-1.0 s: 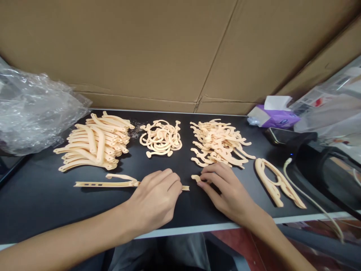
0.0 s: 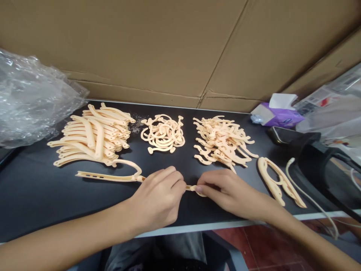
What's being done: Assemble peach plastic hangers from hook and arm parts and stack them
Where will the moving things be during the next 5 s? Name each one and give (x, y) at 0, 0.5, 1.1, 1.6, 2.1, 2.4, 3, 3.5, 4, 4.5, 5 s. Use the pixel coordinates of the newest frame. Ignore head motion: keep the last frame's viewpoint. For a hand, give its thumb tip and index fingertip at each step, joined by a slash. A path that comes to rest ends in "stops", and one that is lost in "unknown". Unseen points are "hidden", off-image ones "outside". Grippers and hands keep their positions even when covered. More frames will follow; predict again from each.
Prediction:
peach folding hanger body with hook: (140, 178) (140, 176) (140, 176) (138, 177) (138, 176) (139, 176) (137, 176) (146, 166) (142, 174) (127, 168) (138, 180)
peach notched hanger arm extension: (199, 190) (201, 191) (199, 190) (196, 190) (194, 191) (193, 191) (195, 189) (216, 190) (211, 193) (204, 186) (205, 178)
left hand: (177, 189)/(180, 196) (179, 188)/(180, 197) (184, 188)/(181, 196) (184, 189)/(181, 197) (181, 190)/(181, 197) (180, 189)/(179, 197) (184, 187)/(183, 193) (119, 191)/(120, 190) (110, 207)/(117, 201) (89, 206)/(92, 199) (73, 254)/(94, 245)
right hand: (196, 186)/(202, 197) (197, 187)/(205, 198) (197, 187)/(205, 196) (200, 189)/(207, 199) (204, 190)/(206, 200) (201, 189)/(206, 199) (201, 187)/(198, 191) (210, 187)/(209, 191) (201, 192)/(206, 197) (202, 189)/(198, 178) (204, 181)/(200, 170)

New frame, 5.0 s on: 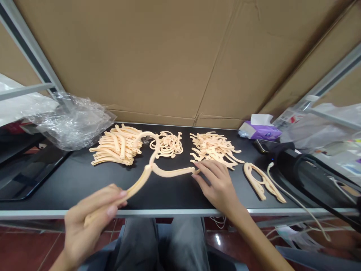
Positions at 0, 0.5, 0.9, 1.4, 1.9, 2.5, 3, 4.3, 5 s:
peach folding hanger body with hook: (151, 166) (231, 205) (235, 200) (211, 187) (192, 177) (159, 178) (155, 179) (150, 173) (150, 174)
peach notched hanger arm extension: (197, 171) (172, 157) (156, 167) (142, 179) (124, 194) (91, 193) (88, 196) (82, 199) (86, 190)
left hand: (114, 203)/(127, 196) (231, 262)/(244, 253) (232, 253)/(251, 229) (206, 197)/(204, 181) (198, 182)/(191, 195) (160, 178)/(153, 188) (157, 180)/(152, 182) (182, 178)/(182, 180) (180, 179)/(181, 184)
right hand: (197, 174)/(193, 165) (178, 165)/(171, 155) (171, 179)/(161, 170) unknown

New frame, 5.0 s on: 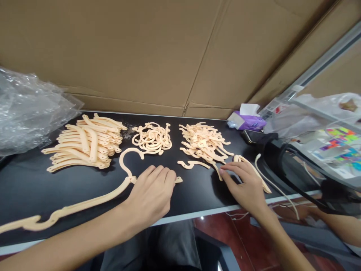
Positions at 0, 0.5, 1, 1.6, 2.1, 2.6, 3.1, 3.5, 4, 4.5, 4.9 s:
peach folding hanger body with hook: (131, 179) (135, 189) stops
peach notched hanger arm extension: (24, 224) (36, 200) (30, 198) (30, 197) (36, 193) (43, 188) (49, 183) (50, 182) (49, 182) (47, 189) (48, 189)
peach notched hanger arm extension: hidden hidden (215, 158) (217, 152) (199, 178) (192, 185) (190, 187) (189, 187) (188, 189) stops
left hand: (168, 182)/(170, 188) (169, 186)/(174, 194) (172, 188)/(174, 193) (173, 186)/(173, 192) (175, 185)/(173, 191) (178, 185)/(175, 190) (177, 187)/(174, 192) (175, 188)/(176, 193) (173, 190)/(175, 196) (174, 192)/(174, 198) (174, 192)/(174, 198)
right hand: (221, 169)/(221, 168) (224, 170)/(222, 169) (215, 163)/(213, 159) (218, 150)/(215, 150) (196, 181)/(191, 174) (193, 185)/(199, 196) (188, 185)/(199, 196) (188, 187)/(198, 197) (188, 188)/(199, 197) (190, 189)/(200, 197) (194, 190)/(198, 198)

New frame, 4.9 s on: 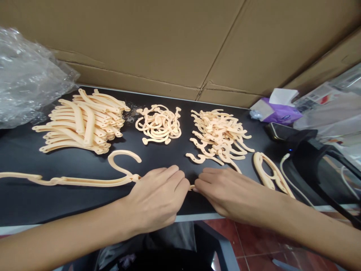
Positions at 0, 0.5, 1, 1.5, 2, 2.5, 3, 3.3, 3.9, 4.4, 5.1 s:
peach folding hanger body with hook: (134, 178) (134, 178) (131, 177) (132, 173) (138, 166) (135, 168) (133, 164) (134, 166) (135, 170) (138, 172) (167, 146)
peach notched hanger arm extension: (24, 177) (23, 177) (9, 175) (2, 182) (22, 177) (16, 187) (13, 182) (11, 184) (14, 178) (26, 170) (18, 152)
peach notched hanger arm extension: (193, 187) (192, 189) (194, 187) (195, 186) (203, 188) (201, 185) (207, 180) (212, 173) (179, 176) (163, 187) hidden
left hand: (179, 188)/(178, 196) (179, 188)/(178, 197) (180, 187)/(182, 197) (187, 191)/(185, 191) (130, 179)/(125, 162) (125, 177)/(128, 169) (125, 173)/(126, 166) (127, 173)/(128, 166) (129, 175)/(131, 169) (130, 176)/(131, 171) (111, 190)/(114, 190)
right hand: (202, 188)/(206, 197) (205, 190)/(205, 199) (198, 187)/(202, 197) (201, 188)/(198, 191) (206, 188)/(200, 191) (200, 185)/(197, 183) (215, 178)/(209, 181) (218, 172)/(216, 168) (164, 189)/(173, 149) (161, 193)/(151, 174) (177, 172)/(167, 165)

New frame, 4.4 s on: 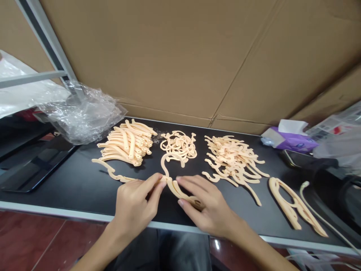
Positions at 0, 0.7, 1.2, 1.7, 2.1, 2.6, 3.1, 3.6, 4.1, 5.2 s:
peach folding hanger body with hook: (168, 179) (189, 161) (188, 161) (184, 161) (186, 160) (186, 162) (178, 171) (168, 185) stops
peach notched hanger arm extension: (107, 167) (107, 155) (99, 156) (156, 165) (140, 162) (143, 161) (137, 154) (165, 150) (170, 147) (172, 153)
peach notched hanger arm extension: (186, 193) hidden hidden hidden hidden hidden hidden hidden hidden (191, 164)
left hand: (162, 181)/(162, 178) (151, 189)/(152, 190) (131, 170)/(104, 152) (151, 167)/(150, 163) (150, 169)/(145, 151) (158, 164)/(160, 165) (154, 160)/(149, 165) (170, 158)/(165, 161) (173, 162)/(169, 167) (173, 165)/(169, 173)
right hand: (184, 200)/(178, 181) (198, 182)/(189, 176) (196, 180)/(188, 175) (195, 182)/(186, 176) (196, 181)/(187, 174) (195, 181)/(187, 175) (192, 186)/(183, 184) (187, 194)/(182, 195) (186, 192)/(181, 193) (191, 165)/(192, 157)

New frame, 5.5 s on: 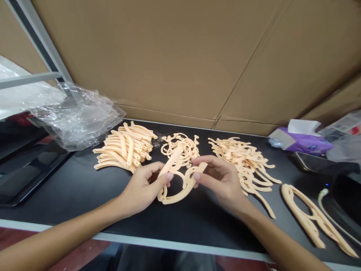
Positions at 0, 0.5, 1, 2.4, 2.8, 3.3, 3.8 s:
peach folding hanger body with hook: (169, 192) (170, 192) (169, 197) (185, 194) stops
peach notched hanger arm extension: (178, 158) (178, 165) (180, 184) (180, 204) stops
peach notched hanger arm extension: (192, 173) (190, 179) (188, 192) (193, 206) (192, 206) (192, 206) hidden
left hand: (173, 173)/(168, 183) (175, 175)/(166, 188) (174, 187)/(167, 193) (172, 196)/(178, 192) (157, 232)/(164, 196) (160, 229)/(169, 198) (164, 229)/(183, 206)
right hand: (192, 175)/(192, 165) (190, 184)/(187, 167) (184, 204)/(178, 175) (197, 225)/(193, 215) (205, 229)/(206, 203) (190, 255)/(197, 205) (176, 233)/(182, 191)

